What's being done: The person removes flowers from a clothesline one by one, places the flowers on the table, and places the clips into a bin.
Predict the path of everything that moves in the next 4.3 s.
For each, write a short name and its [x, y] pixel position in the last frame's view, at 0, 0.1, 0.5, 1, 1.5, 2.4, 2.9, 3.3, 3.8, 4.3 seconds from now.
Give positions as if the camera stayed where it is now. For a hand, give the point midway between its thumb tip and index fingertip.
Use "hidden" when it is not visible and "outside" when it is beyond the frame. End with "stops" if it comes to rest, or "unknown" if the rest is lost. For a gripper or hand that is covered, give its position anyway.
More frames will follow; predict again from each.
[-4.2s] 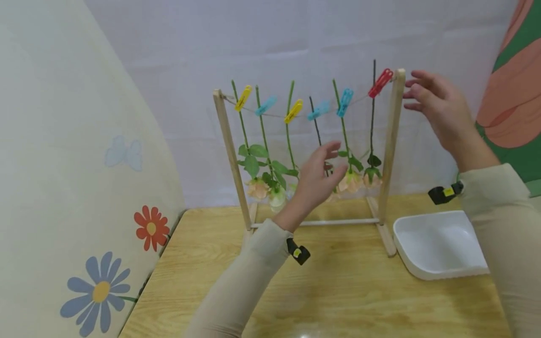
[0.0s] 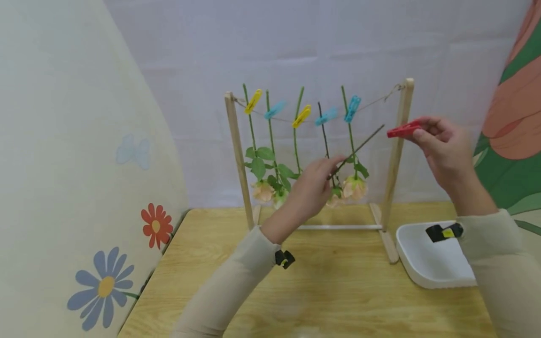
pale peach rose with dark stem: [336, 169] [329, 178] [325, 189] [315, 209] [309, 226] [307, 240] [307, 244] stops
red clothespin: [403, 131] [398, 142] [393, 163] [390, 181] [400, 194] [421, 210] [431, 222] [438, 227] [444, 233] [445, 243]
left hand: [318, 169] [312, 175] [303, 191] [296, 209] [297, 224] [303, 239] [305, 243] stops
right hand: [393, 129] [388, 142] [383, 166] [380, 184] [387, 195] [409, 212] [418, 221] [419, 222] [425, 229] [422, 238]

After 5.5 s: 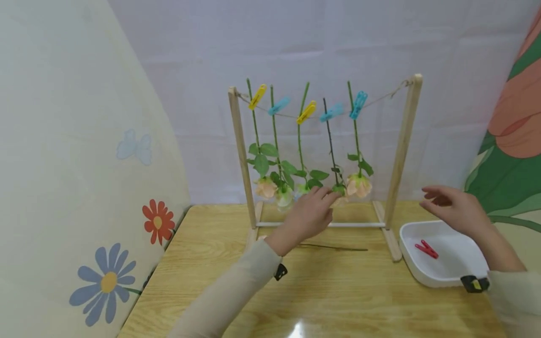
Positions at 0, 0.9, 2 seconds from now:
left hand: [317, 201] [326, 163] [333, 135]
right hand: [400, 196] [386, 137] [356, 92]

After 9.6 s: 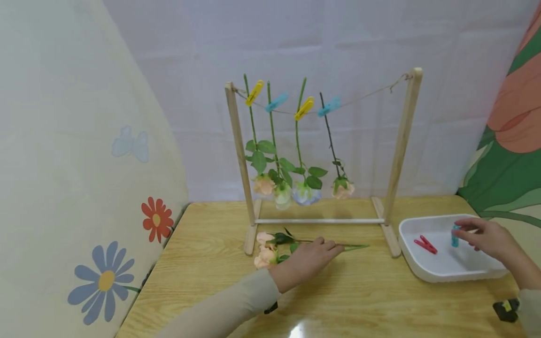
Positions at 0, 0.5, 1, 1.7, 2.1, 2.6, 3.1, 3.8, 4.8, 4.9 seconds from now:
peach rose with green stem: [314, 253] [316, 265] stops
teal clothespin: [456, 236] [443, 239] [443, 239] [443, 239] [443, 239] [443, 239] hidden hidden hidden hidden
left hand: [314, 251] [314, 251] [314, 243] [316, 217] [314, 197] [310, 176] [305, 162] [313, 148] [318, 142] [317, 142]
right hand: [434, 224] [427, 217] [412, 205] [391, 184] [381, 164] [371, 145] [360, 127] [339, 103] [320, 100] [319, 100]

